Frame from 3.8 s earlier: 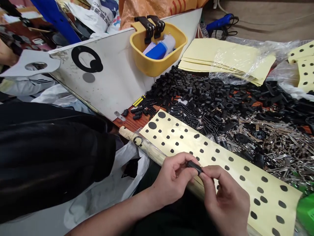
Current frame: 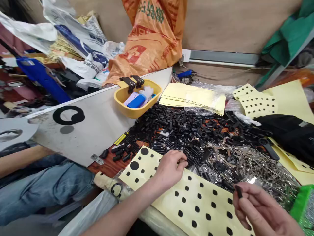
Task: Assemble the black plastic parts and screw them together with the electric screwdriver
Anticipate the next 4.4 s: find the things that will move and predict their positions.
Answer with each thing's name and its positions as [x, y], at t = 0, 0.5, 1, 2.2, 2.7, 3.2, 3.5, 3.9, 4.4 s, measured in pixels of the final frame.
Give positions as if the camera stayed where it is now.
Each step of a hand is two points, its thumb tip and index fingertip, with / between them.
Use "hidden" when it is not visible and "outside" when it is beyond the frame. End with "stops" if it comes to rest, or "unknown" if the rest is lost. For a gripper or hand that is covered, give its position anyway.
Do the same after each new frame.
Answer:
black ribbed plastic insert: hidden hidden [242, 217] [199, 208] [196, 211] [197, 211] [197, 208] stops
left hand: [183, 162]/[186, 162] [200, 148]/[197, 143] [197, 150]/[202, 150] [201, 208]/[196, 205] [199, 212]/[194, 208] [199, 214]/[194, 208] [196, 207]/[194, 203] [197, 210]/[194, 205] [198, 211]/[193, 205]

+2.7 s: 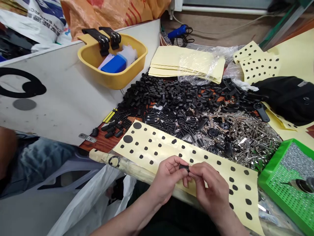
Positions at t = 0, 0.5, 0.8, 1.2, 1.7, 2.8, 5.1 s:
left hand: [191, 169]/[187, 167] [192, 171]/[187, 167] [189, 166]/[187, 163] [190, 168]/[187, 165] [190, 169]/[186, 165] [189, 170]/[187, 166] [102, 120]/[105, 117]
right hand: [196, 171]/[189, 177] [190, 169]/[189, 174] [193, 171]/[189, 166] [193, 170]/[189, 175] [194, 167]/[190, 176] [191, 166]/[191, 174] [160, 138]/[162, 146]

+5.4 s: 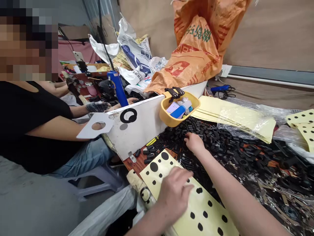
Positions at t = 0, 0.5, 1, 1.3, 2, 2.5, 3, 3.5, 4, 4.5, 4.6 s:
black plastic sleeve: hidden hidden [207, 202] [204, 215] [218, 221] outside outside outside outside outside outside
black ribbed plastic insert: hidden hidden hidden hidden [238, 214] outside outside outside outside outside outside
left hand: [191, 183]/[194, 179] outside [212, 205]/[208, 209] [214, 221]/[208, 213] [225, 226]/[221, 218] outside outside outside outside outside outside
right hand: [183, 139]/[185, 136] [191, 138]/[192, 135] [207, 187]/[202, 188] [194, 175]/[196, 172] [238, 208]/[230, 199] outside outside outside outside outside outside

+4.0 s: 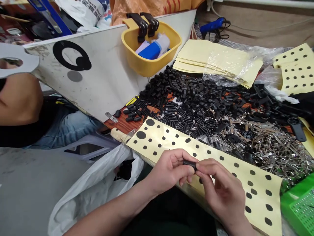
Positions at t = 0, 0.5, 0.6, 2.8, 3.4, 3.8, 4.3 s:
black plastic sleeve: [189, 165] [194, 165] [194, 166] [178, 158] hidden hidden hidden
black ribbed plastic insert: [196, 167] [201, 167] [200, 169] [185, 159] hidden hidden hidden
left hand: [197, 171]/[197, 166] [198, 172]/[200, 166] [199, 174]/[199, 170] [184, 169]/[181, 156] [129, 103]/[131, 103] [127, 99]/[126, 99] [178, 157]/[184, 162]
right hand: [201, 169]/[198, 175] [204, 167]/[202, 172] [207, 171]/[200, 177] [186, 165]/[187, 164] unknown

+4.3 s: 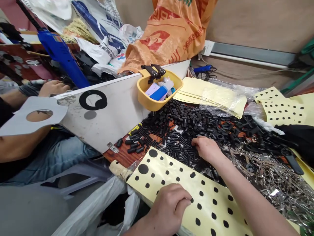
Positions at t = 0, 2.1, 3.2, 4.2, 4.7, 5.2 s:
black ribbed plastic insert: hidden hidden outside [232, 214] [225, 213] [222, 210]
black plastic sleeve: hidden hidden hidden [223, 208] [218, 210] [216, 207]
left hand: [187, 199]/[193, 205] [214, 149]/[211, 144] [228, 181]/[235, 188] [236, 214]/[229, 208] [226, 220]/[222, 211] [224, 214]/[219, 206]

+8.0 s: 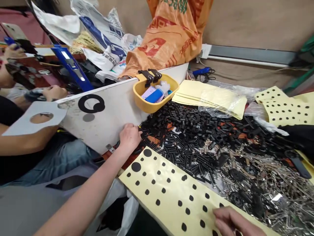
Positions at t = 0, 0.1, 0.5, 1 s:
left hand: [141, 131]/[141, 132] [147, 133]/[147, 130] [192, 200]/[198, 200] [213, 191]/[220, 196]

